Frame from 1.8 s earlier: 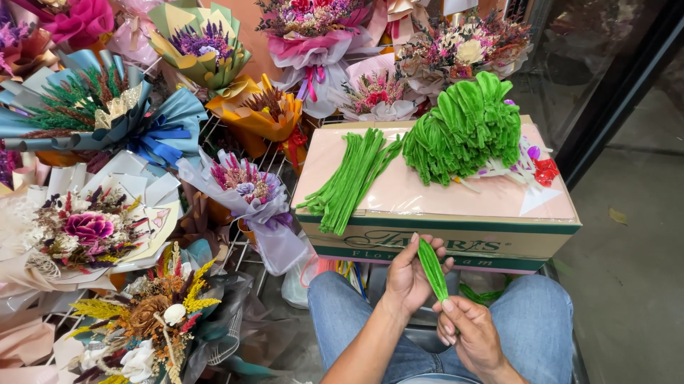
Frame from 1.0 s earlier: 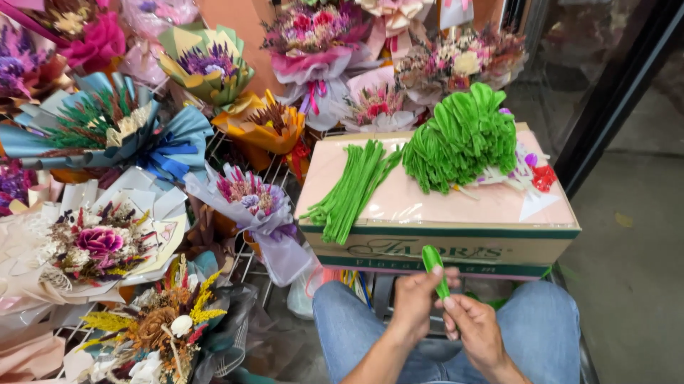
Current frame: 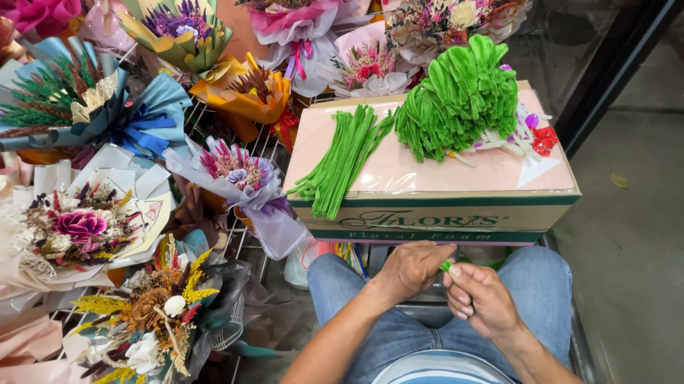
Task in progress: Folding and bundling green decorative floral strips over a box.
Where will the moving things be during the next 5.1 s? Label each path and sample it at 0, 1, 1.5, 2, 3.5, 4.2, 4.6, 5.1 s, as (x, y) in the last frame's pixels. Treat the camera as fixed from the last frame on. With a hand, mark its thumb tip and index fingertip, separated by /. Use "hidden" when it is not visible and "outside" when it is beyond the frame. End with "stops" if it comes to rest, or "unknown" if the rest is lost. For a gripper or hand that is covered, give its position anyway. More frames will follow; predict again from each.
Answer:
folded green pipe-cleaner leaf: (446, 267) (439, 245) (435, 244) (426, 239) (422, 239) (445, 273) (435, 247) (450, 257)
left hand: (451, 261)/(453, 250) (449, 257)/(449, 271) (441, 261)/(444, 269) (434, 256)/(437, 259) (440, 265)/(457, 252) (442, 276)/(443, 274) (426, 254)/(429, 255) (430, 262)/(432, 261)
right hand: (452, 269)/(446, 286) (448, 268)/(447, 291) (443, 270)/(439, 288) (439, 268)/(423, 267) (455, 258)/(452, 276) (447, 272)/(455, 289) (476, 247)/(471, 237) (465, 254)/(455, 246)

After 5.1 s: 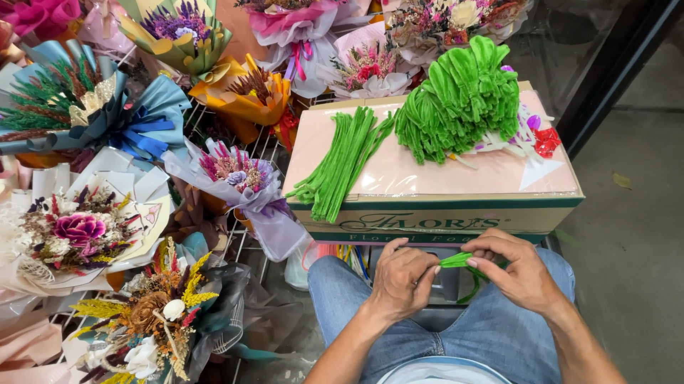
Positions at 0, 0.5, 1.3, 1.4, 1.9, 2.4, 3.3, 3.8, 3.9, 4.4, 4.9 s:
folded green pipe-cleaner leaf: (456, 261) (466, 261) (439, 234) (444, 238) (447, 268) (457, 286) (442, 253) (444, 254) (450, 253) (444, 253) (459, 272)
left hand: (437, 267)/(439, 265) (449, 271)/(453, 269) (426, 241)/(431, 242) (429, 247)/(433, 246) (437, 273)/(442, 272) (448, 286)/(453, 291) (447, 274)/(453, 276) (452, 275)/(453, 280) (451, 276)/(454, 278) (446, 277)/(443, 282) (461, 302)/(465, 295)
right hand: (471, 258)/(461, 250) (456, 250)/(453, 251) (445, 246)/(442, 247) (451, 249)/(445, 249) (454, 262)/(448, 255) (461, 277)/(452, 295) (451, 280)/(436, 276) (452, 287)/(431, 278) (452, 287)/(438, 287) (464, 269)/(452, 268) (461, 249)/(451, 272)

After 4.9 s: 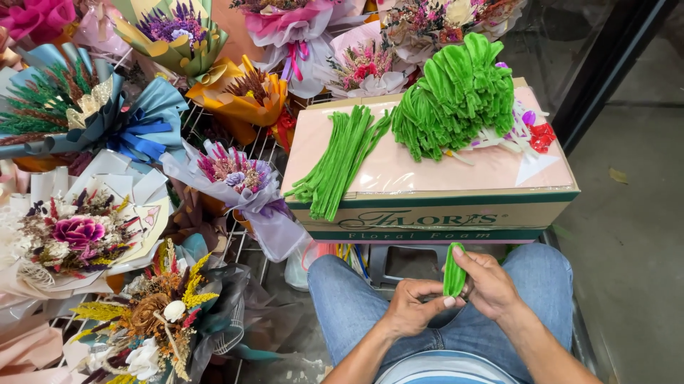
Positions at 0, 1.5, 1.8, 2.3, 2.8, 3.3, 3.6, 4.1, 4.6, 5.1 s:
folded green pipe-cleaner leaf: (454, 271) (429, 245) (434, 236) (429, 234) (435, 252) (429, 254) (427, 251) (426, 255) (426, 256) (430, 241)
left hand: (456, 301)/(460, 294) (432, 254)/(429, 275) (445, 256)/(448, 275) (445, 248)/(443, 268) (441, 236)/(446, 238) (417, 222)/(435, 212) (410, 219)/(433, 210) (409, 220)/(423, 223) (410, 215)/(420, 225) (441, 250)/(447, 274)
right hand: (456, 248)/(447, 272) (435, 275)/(436, 292) (441, 268)/(441, 295) (445, 273)/(448, 280) (444, 270)/(441, 292) (442, 273)/(442, 293) (441, 273)/(440, 294) (440, 274)/(438, 295) (438, 273)/(437, 294) (440, 264)/(441, 285)

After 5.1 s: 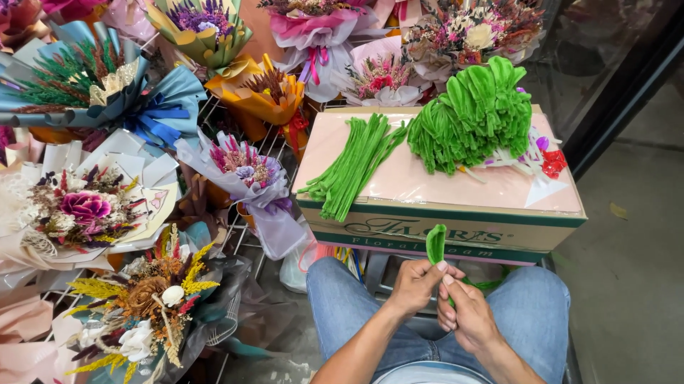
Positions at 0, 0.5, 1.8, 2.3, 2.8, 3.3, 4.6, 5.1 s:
folded green pipe-cleaner leaf: (437, 253) (441, 241) (435, 246) (438, 250) (436, 246) (451, 241) (480, 71) hidden
left hand: (448, 262)/(452, 286) (452, 254)/(466, 267) (444, 249)/(452, 260) (451, 272)/(451, 284) (451, 267)/(445, 286) (459, 260)/(457, 274) (443, 320)/(438, 324) (440, 325)/(438, 326)
right hand: (445, 276)/(444, 297) (454, 273)/(446, 295) (442, 281)/(434, 286) (446, 287)/(438, 287) (444, 286)/(439, 292) (453, 280)/(442, 284) (469, 74)/(490, 43) (477, 93)/(504, 54)

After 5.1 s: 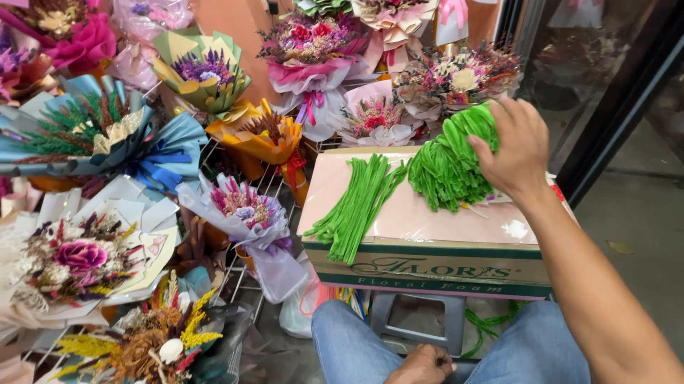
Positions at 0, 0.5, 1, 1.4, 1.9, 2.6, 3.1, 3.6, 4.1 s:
few long green pipe cleaners: hidden hidden hidden (376, 166) (381, 160) (368, 191) (365, 171) (436, 267) (433, 291)
left hand: (454, 366)/(451, 367) (400, 221)/(400, 223) (368, 201)/(366, 203) (380, 169)/(373, 166) (383, 161)/(382, 161) (365, 187)/(361, 179) (364, 170)/(363, 166) (441, 266)/(439, 262) (447, 313)/(459, 326)
right hand: (470, 137)/(491, 103) (447, 344)/(441, 338) (448, 337)/(444, 336) (448, 339)/(445, 338) (449, 340)/(446, 339) (449, 342)/(446, 341) (450, 342)/(446, 342) (441, 321)/(426, 322) (441, 324)/(446, 353)

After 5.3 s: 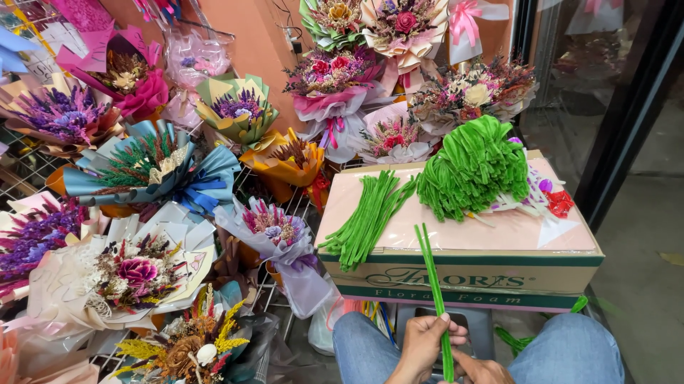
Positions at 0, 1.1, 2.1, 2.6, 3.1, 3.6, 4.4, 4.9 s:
few long green pipe cleaners: (437, 301) (439, 295) (434, 300) (438, 299) (446, 299) (463, 324) (468, 333) (450, 313)
left hand: (448, 313)/(458, 329) (447, 313)/(458, 329) (450, 328)/(461, 344) (459, 334)/(468, 357) (457, 339)/(465, 358) (446, 380)/outside (467, 334)/(472, 336) (446, 316)/(449, 314)
right hand: (442, 378)/(441, 340) (445, 361)/(431, 355) (444, 372)/(435, 364) (450, 369)/(448, 377) (443, 380)/(457, 383) (462, 317)/(449, 323) (469, 316)/(460, 322) (467, 342)/(462, 333)

